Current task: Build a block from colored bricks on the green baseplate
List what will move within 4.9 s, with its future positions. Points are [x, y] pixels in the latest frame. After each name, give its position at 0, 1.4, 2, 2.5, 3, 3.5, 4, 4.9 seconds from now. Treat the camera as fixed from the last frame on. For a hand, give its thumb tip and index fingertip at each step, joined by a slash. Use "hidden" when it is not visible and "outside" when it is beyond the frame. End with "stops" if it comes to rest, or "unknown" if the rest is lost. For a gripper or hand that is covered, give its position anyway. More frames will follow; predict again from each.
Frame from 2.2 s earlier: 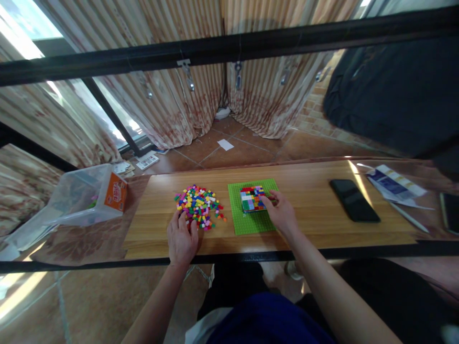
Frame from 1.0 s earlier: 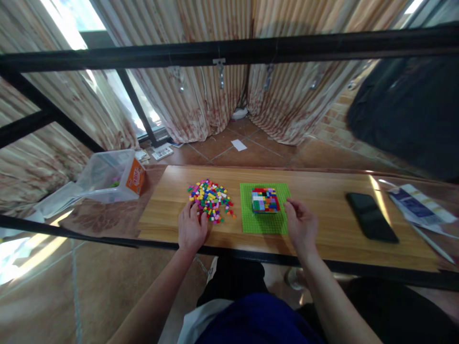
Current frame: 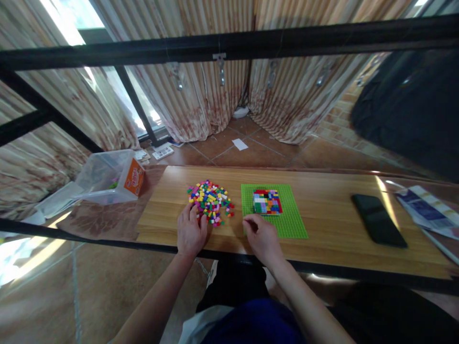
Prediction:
small orange brick: [245, 221] [271, 204] [272, 204] hidden hidden hidden hidden hidden
small red brick: [232, 214] [232, 214] [232, 214] [232, 214] [232, 214] [231, 215] [261, 219] [269, 205]
right hand: [246, 221]/[242, 223] [272, 204]/[272, 204] [272, 203]/[272, 204] [274, 203]/[272, 203] [244, 219]/[239, 216] [233, 216]/[230, 218] [262, 220]/[259, 220] [271, 206]/[269, 205]

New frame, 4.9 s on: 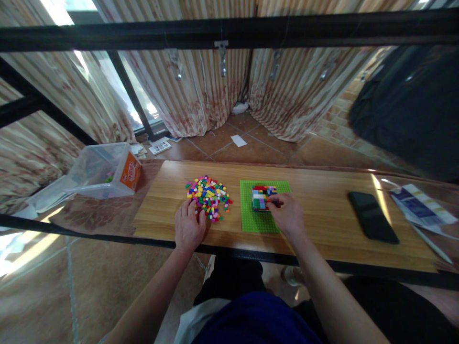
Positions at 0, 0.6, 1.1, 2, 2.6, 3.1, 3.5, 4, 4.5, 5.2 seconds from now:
small dark green brick: [227, 209] [227, 209] [227, 209] [226, 210] [257, 219] [275, 207] [267, 200] stops
right hand: [270, 202]/[267, 201] [270, 199]/[269, 202] [270, 199]/[269, 201] [227, 212]/[225, 215] [257, 221]/[254, 219] [275, 207]/[273, 207] [268, 200]/[265, 201] stops

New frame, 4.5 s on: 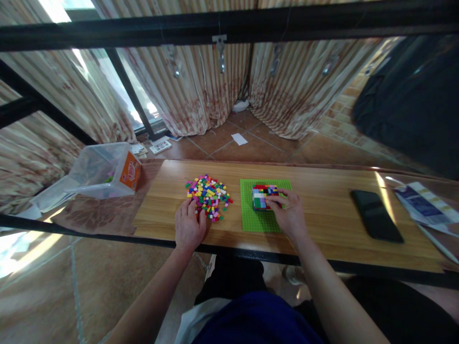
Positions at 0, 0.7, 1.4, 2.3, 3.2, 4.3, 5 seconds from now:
right hand: [269, 199]/[265, 200] [268, 200]/[268, 198] [269, 199]/[268, 198] [258, 213]/[254, 212] [234, 215]/[228, 219] [267, 202]/[265, 201] [270, 198]/[271, 193]

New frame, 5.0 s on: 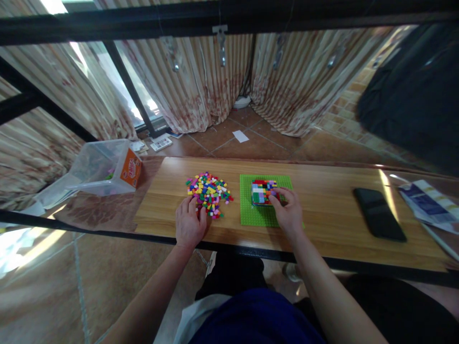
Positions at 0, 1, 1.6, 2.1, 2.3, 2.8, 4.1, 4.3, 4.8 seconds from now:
small red brick: [232, 198] [232, 198] [231, 198] [229, 199] [235, 208] [270, 201] [274, 194] [269, 193] [267, 194]
right hand: [271, 195]/[272, 191] [279, 194]/[279, 188] [234, 204]/[228, 202] [233, 203]/[228, 206] [235, 210]/[232, 213] [270, 206]/[267, 202] [273, 195]/[274, 190] [270, 192]/[275, 186] [268, 194]/[272, 186]

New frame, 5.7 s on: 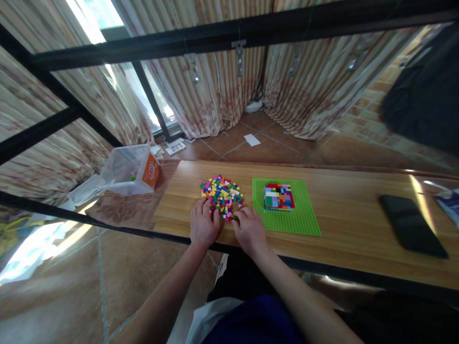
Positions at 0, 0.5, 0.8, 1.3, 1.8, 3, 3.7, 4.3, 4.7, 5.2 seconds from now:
small green brick: [235, 219] [254, 216] [286, 210] [281, 205] [279, 206] [267, 217] [283, 209] [282, 208] [279, 205] [280, 204]
right hand: [234, 219]/[232, 218] [256, 217]/[250, 214] [287, 214]/[282, 210] [283, 205]/[280, 204] [281, 204]/[278, 207] [269, 216]/[266, 216] [286, 211]/[280, 206] [284, 208]/[282, 206] stops

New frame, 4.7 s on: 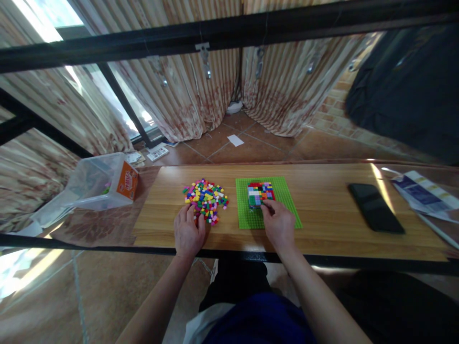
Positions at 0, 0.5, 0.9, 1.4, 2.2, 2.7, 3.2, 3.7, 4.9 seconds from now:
right hand: [264, 205]/[261, 203] [266, 204]/[261, 204] [266, 204]/[260, 204] [265, 206]/[260, 204] [257, 191]/[253, 190] [224, 222]/[218, 218] [222, 220]/[217, 219] [225, 219]/[220, 222] [223, 214]/[217, 217]

